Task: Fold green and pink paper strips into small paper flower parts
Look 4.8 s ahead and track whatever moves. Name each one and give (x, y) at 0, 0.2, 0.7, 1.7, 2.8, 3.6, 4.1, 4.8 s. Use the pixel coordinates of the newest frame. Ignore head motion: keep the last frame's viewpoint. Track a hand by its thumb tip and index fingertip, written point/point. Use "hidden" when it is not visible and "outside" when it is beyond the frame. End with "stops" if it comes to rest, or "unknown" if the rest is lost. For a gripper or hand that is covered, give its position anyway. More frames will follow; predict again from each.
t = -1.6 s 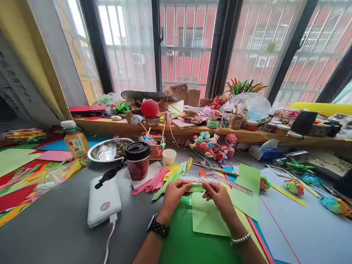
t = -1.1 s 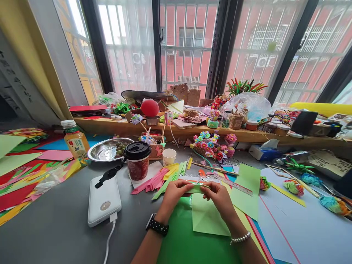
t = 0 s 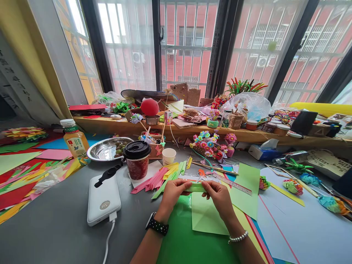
folded light green paper strip: (196, 188) (197, 187) (198, 188) (197, 185) (199, 196) (193, 187) stops
left hand: (194, 183)/(193, 184) (193, 182)/(192, 183) (194, 182)/(194, 182) (195, 183)/(193, 182) (202, 192)/(198, 197) (197, 186)/(195, 185) (197, 187)/(189, 175) (198, 189)/(190, 177)
right hand: (203, 182)/(200, 186) (206, 180)/(202, 186) (205, 181)/(203, 187) (203, 182)/(201, 187) (201, 184)/(202, 190) (197, 188)/(198, 195) (198, 188)/(198, 194) (197, 190)/(198, 196)

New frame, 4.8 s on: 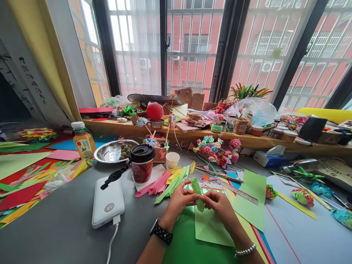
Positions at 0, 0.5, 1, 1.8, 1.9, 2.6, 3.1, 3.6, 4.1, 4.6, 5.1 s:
folded light green paper strip: (198, 195) (195, 192) (196, 193) (197, 194) (197, 194) (196, 193) (194, 191) (195, 191) (195, 194) (194, 192) (192, 190)
left hand: (202, 195)/(193, 182) (198, 191)/(190, 181) (200, 195)/(192, 182) (201, 196)/(193, 182) (201, 196)/(193, 182) (201, 196)/(191, 181) (198, 192)/(189, 181) (199, 193)/(190, 182) (200, 193)/(191, 181) (200, 191)/(189, 179) (196, 188)/(186, 178)

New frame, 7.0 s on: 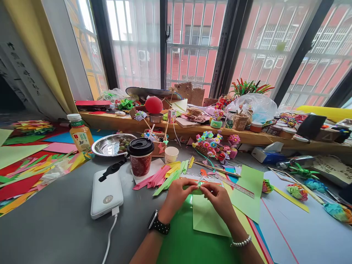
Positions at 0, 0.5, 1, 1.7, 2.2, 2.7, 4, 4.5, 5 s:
folded light green paper strip: (196, 189) (194, 194) (194, 194) (193, 196) (195, 195) (197, 192) (198, 187) (197, 186) (196, 184)
left hand: (198, 186)/(200, 186) (199, 189)/(198, 194) (199, 189)/(197, 193) (201, 190)/(197, 195) (199, 190)/(198, 196) (200, 188)/(197, 194) (196, 189)/(198, 185) (198, 187)/(197, 183) (194, 180)/(190, 176)

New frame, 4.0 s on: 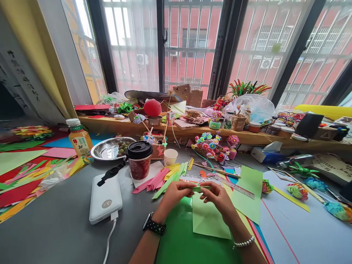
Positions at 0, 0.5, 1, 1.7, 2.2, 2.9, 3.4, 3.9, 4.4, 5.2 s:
left hand: (195, 191)/(198, 187) (197, 189)/(197, 185) (193, 182)/(189, 178) (196, 187)/(196, 185) (193, 184)/(192, 184) (190, 185)/(189, 186) (191, 184)/(189, 185) (194, 190)/(192, 182) (194, 187)/(192, 186) (191, 184)/(190, 180)
right hand: (202, 187)/(200, 187) (202, 187)/(201, 185) (201, 186)/(200, 186) (199, 188)/(197, 189) (202, 186)/(200, 188) (204, 188)/(204, 189) (204, 187)/(206, 191) (202, 191)/(206, 195) (203, 187)/(203, 188) (204, 186)/(203, 187)

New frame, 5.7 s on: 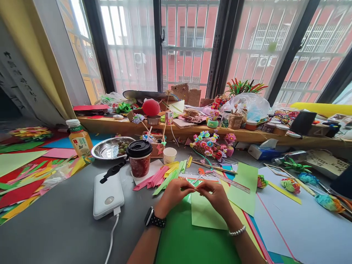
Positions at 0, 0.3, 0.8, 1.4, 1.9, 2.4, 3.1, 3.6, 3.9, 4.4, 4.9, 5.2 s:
folded light green paper strip: (195, 189) (181, 180) (170, 174) hidden hidden hidden hidden hidden hidden hidden hidden hidden
light green square paper sheet: (208, 209) (208, 209) (208, 209) (204, 188) (196, 178) (189, 176) (190, 180) (191, 178) (189, 179) (201, 198) stops
left hand: (196, 191)/(198, 191) (185, 182)/(186, 183) (165, 174)/(167, 170) (186, 174)/(184, 170) (189, 178)/(185, 176) (189, 177)/(187, 173) (188, 175)/(188, 181) (186, 172)/(193, 176) (191, 178)/(192, 178) (201, 192)/(201, 197) (202, 194)/(201, 198) (202, 193)/(199, 195)
right hand: (196, 189)/(196, 192) (205, 181)/(203, 182) (200, 202)/(204, 194) (209, 177)/(209, 180) (208, 178)/(207, 172) (198, 191)/(189, 181) (206, 187)/(197, 173) (205, 190)/(193, 176) (198, 187)/(194, 178) (201, 181)/(201, 189) stops

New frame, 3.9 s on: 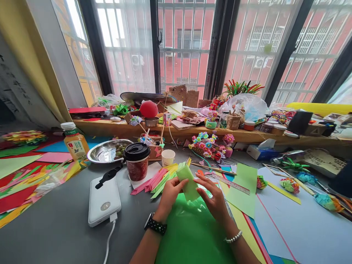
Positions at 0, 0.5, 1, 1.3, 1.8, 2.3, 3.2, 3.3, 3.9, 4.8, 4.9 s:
light green square paper sheet: (188, 182) (201, 201) (202, 201) (202, 200) (198, 193) (197, 187) (194, 181) (194, 181) (196, 183) (198, 177) (197, 179)
left hand: (191, 180)/(191, 181) (201, 194)/(200, 200) (202, 197)/(201, 201) (201, 195)/(198, 197) (197, 187)/(196, 189) (193, 183)/(193, 184) (193, 183)/(192, 185) (193, 183)/(192, 185) (193, 185)/(198, 183) (183, 179)/(188, 178) (185, 181)/(191, 181)
right hand: (197, 189)/(193, 181) (201, 184)/(201, 191) (200, 184)/(201, 191) (202, 183)/(202, 190) (202, 183)/(200, 186) (200, 186)/(200, 191) (200, 184)/(198, 187) (201, 184)/(199, 187) (202, 185)/(198, 187) (213, 180)/(210, 177) (208, 182)/(205, 177)

